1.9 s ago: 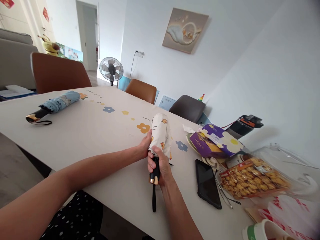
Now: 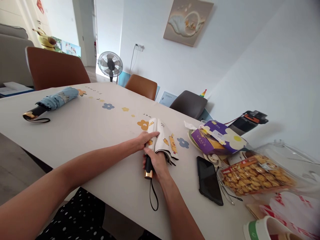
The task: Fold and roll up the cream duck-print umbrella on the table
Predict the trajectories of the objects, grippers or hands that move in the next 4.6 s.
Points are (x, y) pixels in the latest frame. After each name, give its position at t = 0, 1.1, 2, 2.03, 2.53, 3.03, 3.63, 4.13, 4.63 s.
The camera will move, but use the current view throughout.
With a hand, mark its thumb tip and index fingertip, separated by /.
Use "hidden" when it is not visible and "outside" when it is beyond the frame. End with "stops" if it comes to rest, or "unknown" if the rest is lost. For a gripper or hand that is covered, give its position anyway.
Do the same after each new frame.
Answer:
cream duck-print umbrella: (156, 142) (160, 142) (161, 141) (161, 141) (166, 141) (168, 142) (159, 137) (166, 150) (164, 143)
left hand: (162, 133)/(158, 136) (178, 155)/(182, 159) (135, 125)/(137, 125) (134, 126)/(136, 126) (134, 130)/(140, 131) (169, 134)/(166, 131) (165, 126)/(166, 132) (175, 141)/(178, 139) (187, 154)/(187, 157)

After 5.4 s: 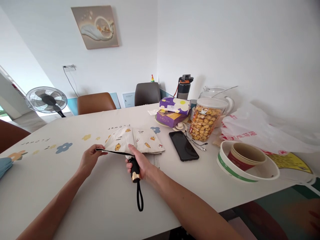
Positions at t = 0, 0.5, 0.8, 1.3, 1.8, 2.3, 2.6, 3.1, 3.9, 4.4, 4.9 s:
left hand: (103, 150)/(103, 150) (119, 146)/(121, 141) (131, 135)/(128, 133) (123, 130)/(130, 132) (130, 136)/(126, 131) (157, 148)/(162, 150) (154, 136)/(159, 136) (121, 131)/(123, 128) (98, 150)/(99, 147) (94, 152)/(94, 148) unknown
right hand: (128, 146)/(128, 155) (124, 159)/(128, 159) (123, 163)/(126, 162) (120, 156)/(122, 155) (123, 157)/(124, 157) (128, 150)/(127, 155) (128, 151)/(127, 155) (122, 161)/(124, 160) (126, 148)/(128, 155) (124, 160)/(129, 161) (120, 167)/(123, 167)

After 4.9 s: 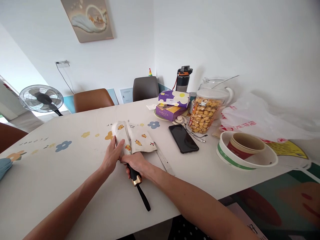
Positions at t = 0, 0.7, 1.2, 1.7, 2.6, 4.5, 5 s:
cream duck-print umbrella: (130, 143) (123, 144) (131, 144) (127, 146) (135, 140) (132, 139) (132, 139)
right hand: (121, 162)/(125, 162) (115, 161)/(118, 161) (119, 158)/(123, 157) (115, 158)/(117, 158) (129, 149)/(128, 151) (124, 147)/(129, 150) (122, 153)/(126, 156)

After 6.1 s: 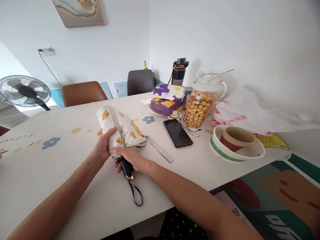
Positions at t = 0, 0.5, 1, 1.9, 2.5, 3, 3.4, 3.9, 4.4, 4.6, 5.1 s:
cream duck-print umbrella: (120, 135) (125, 137) (125, 137) (125, 137) (130, 137) (125, 134) (124, 136) (125, 137) (120, 139) (117, 139) (116, 138)
right hand: (112, 151)/(115, 153) (114, 150)/(117, 152) (117, 147)/(119, 147) (118, 149)/(119, 147) (117, 149)/(119, 149) (117, 145)/(120, 147) (118, 141)/(122, 146) (115, 150)/(120, 151) (112, 153)/(117, 154) (110, 155)/(114, 158) (110, 152)/(107, 155)

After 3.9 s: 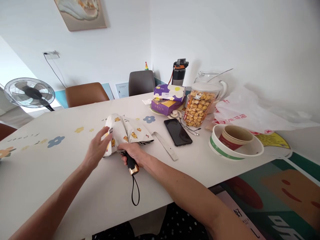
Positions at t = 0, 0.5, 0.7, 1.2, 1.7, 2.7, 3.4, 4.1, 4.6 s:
cream duck-print umbrella: (126, 135) (121, 137) (119, 137) (117, 136) (113, 145) (127, 137) stops
right hand: (117, 148)/(121, 149) (113, 150)/(118, 152) (111, 152)/(116, 155) (111, 149)/(109, 152) (107, 161)/(112, 162) (121, 145)/(121, 146) (121, 146)/(121, 146) (120, 148)/(120, 147) (117, 149)/(120, 148)

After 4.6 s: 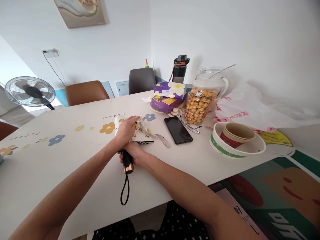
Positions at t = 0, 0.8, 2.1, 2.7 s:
left hand: (133, 122)/(140, 117) (141, 126)/(145, 126) (133, 131)/(136, 121) (131, 114)/(134, 108)

